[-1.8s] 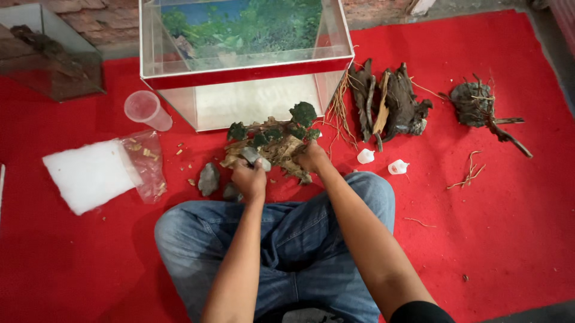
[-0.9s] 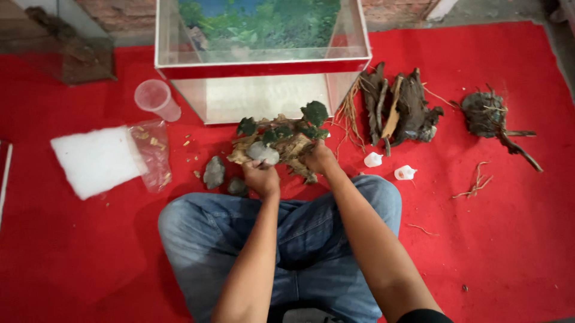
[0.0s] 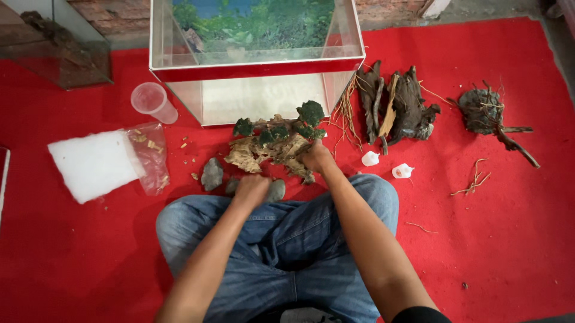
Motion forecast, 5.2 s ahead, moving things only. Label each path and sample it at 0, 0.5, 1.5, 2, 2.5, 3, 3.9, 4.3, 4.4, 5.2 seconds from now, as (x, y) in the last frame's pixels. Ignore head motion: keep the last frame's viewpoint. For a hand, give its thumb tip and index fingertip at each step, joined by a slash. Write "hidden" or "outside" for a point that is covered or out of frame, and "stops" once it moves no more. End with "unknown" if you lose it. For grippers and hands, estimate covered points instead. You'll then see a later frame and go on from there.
gray stone: (211, 174) (214, 167) (249, 161) (268, 159) (269, 156) (267, 157) (265, 164) stops
left hand: (260, 190)/(264, 189) (223, 181)/(206, 166) (241, 177)/(245, 153) (256, 167)/(255, 138) (259, 168)/(258, 138) (266, 154)/(231, 141) (257, 166)/(239, 157) (252, 166)/(238, 153) (251, 166)/(240, 153) (259, 167)/(236, 158)
right hand: (300, 157)/(314, 148) (302, 155)/(315, 149) (299, 156)/(311, 151) (302, 154)/(314, 150) (299, 155)/(313, 150) (300, 152)/(308, 149) (298, 150)/(302, 150) (299, 150)/(300, 151) (300, 150)/(300, 152) (302, 151)/(305, 146)

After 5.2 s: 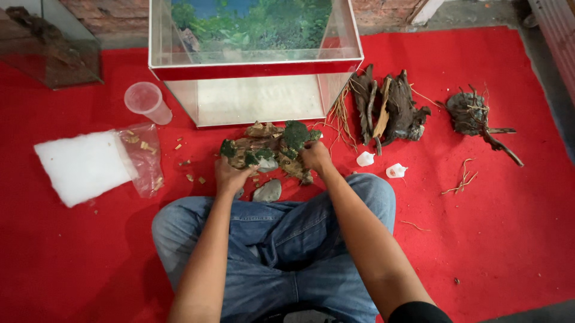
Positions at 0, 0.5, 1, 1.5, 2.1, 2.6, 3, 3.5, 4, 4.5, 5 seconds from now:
gray stone: (266, 163) (266, 163) (265, 163) (263, 164) (263, 164) (263, 164) (263, 164) (263, 164) (263, 164) (253, 162) (273, 167)
left hand: (257, 167)/(233, 159) (261, 165)/(233, 154) (257, 164)/(231, 155) (256, 169)/(233, 155) (234, 160)/(221, 160) (236, 188)/(209, 161) (243, 168)/(217, 141) (239, 167)/(230, 154) stops
right hand: (298, 152)/(301, 147) (300, 153)/(301, 148) (299, 146)/(301, 146) (299, 148)/(301, 148) (306, 139)/(308, 139) (298, 150)/(300, 145) (298, 150)/(299, 145) (306, 148)/(307, 146) (309, 158)/(315, 157) (260, 170)/(257, 157) (276, 171)/(277, 169)

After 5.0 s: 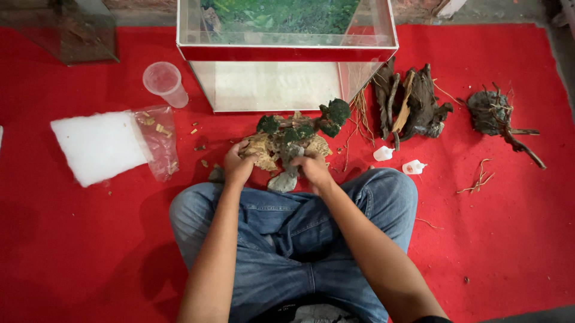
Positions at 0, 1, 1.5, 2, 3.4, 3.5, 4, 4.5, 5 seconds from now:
gray stone: (291, 157) (292, 163) (275, 151) (273, 151) (273, 149) (275, 148) (281, 150) stops
small tan wood chip: hidden hidden hidden hidden (223, 138) (243, 148) (276, 158) stops
left hand: (260, 154)/(249, 141) (250, 152)/(244, 140) (260, 147)/(244, 144) (256, 159)/(243, 145) (227, 139)/(226, 136) (249, 147)/(247, 143) (278, 160)/(273, 154) (277, 168)/(277, 162) (277, 162)/(275, 159)
right hand: (294, 161)/(295, 159) (300, 166)/(299, 161) (278, 166)/(281, 147) (274, 166)/(284, 153) (274, 159)/(285, 161) (269, 160)/(271, 157) (278, 158)/(276, 156) (280, 164)/(279, 162) (276, 161)/(272, 160)

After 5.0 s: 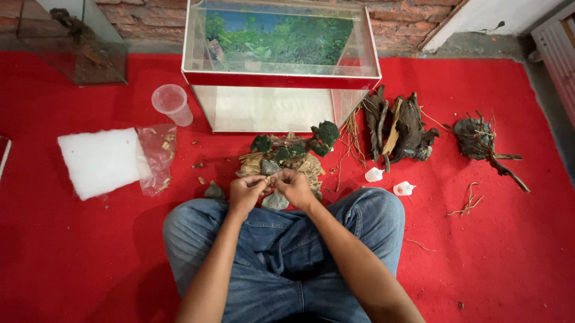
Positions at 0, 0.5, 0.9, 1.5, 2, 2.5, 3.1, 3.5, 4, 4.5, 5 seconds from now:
small tan wood chip: (270, 180) (270, 182) (272, 180) hidden hidden hidden (278, 196) (274, 199) (274, 197) (274, 198) (280, 189)
left hand: (271, 181)/(270, 178) (272, 184)/(272, 181) (272, 179)/(271, 178) (213, 173)/(212, 173) (215, 176)/(216, 173) (216, 163)/(210, 162) (279, 202)/(278, 198) (276, 204)/(276, 201) (274, 203)/(274, 200) (275, 200)/(276, 198) (250, 178)/(234, 169)
right hand: (270, 180)/(267, 179) (270, 183)/(269, 183) (273, 181)/(271, 182) (321, 176)/(331, 164) (317, 169)/(322, 163) (330, 176)/(333, 173) (281, 197)/(280, 194) (277, 200)/(278, 198) (278, 198)/(277, 195) (278, 197)/(277, 194) (281, 192)/(282, 190)

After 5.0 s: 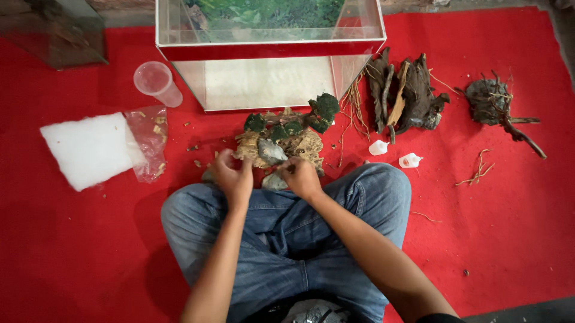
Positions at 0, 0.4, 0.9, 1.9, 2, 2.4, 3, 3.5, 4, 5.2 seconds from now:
driftwood bonsai tree with green moss tops: (282, 137) (283, 137) (281, 136) (279, 137) (279, 138) (282, 146) (281, 150) (279, 149) (280, 136) (279, 144)
gray stone: (271, 152) (273, 152) (273, 153) (270, 155) (269, 157) (271, 161) (269, 165) (268, 161) (270, 150) (270, 157)
glass aquarium with red trim: (270, 45) (270, 45) (270, 45) (270, 45) (270, 45) (270, 45) (270, 45) (270, 45) (270, 45) (271, 25)
left hand: (246, 159)/(229, 150) (278, 140)/(241, 140) (271, 147)/(229, 148) (276, 147)/(243, 150) (277, 149)/(242, 151) (279, 162)/(237, 161) (275, 162)/(239, 159) (277, 157)/(251, 157) (279, 146)/(253, 142) (229, 94)/(210, 83)
right hand: (280, 171)/(282, 168) (290, 166)/(291, 164) (312, 150)/(314, 150) (303, 145)/(304, 148) (304, 150)/(304, 150) (302, 156)/(306, 157) (325, 140)/(326, 143) (309, 134)/(314, 135) (315, 130)/(313, 130) (338, 82)/(341, 84)

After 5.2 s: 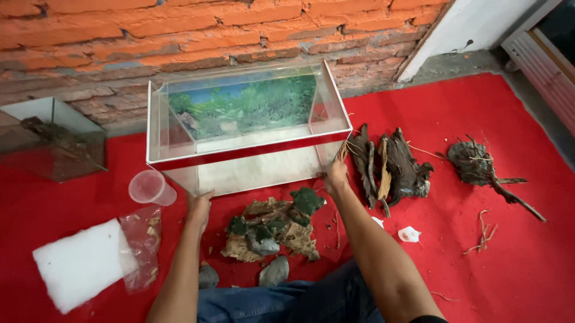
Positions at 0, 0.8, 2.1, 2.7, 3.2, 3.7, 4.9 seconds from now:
driftwood bonsai tree with green moss tops: (271, 228) (271, 228) (277, 217) (278, 225) (276, 225) (277, 218) (276, 214)
gray stone: (262, 243) (262, 243) (267, 235) stops
left hand: (217, 188)/(200, 179) (208, 209)/(190, 202) (268, 237)/(231, 226) (263, 237)/(215, 234) (244, 243)/(230, 237) (259, 250)/(228, 240) (263, 252)/(227, 240)
right hand: (320, 162)/(324, 162) (329, 171)/(324, 176) (318, 211)/(323, 216) (270, 252)/(274, 249) (271, 253)/(274, 250) (279, 249)/(280, 246) (278, 242)/(278, 237)

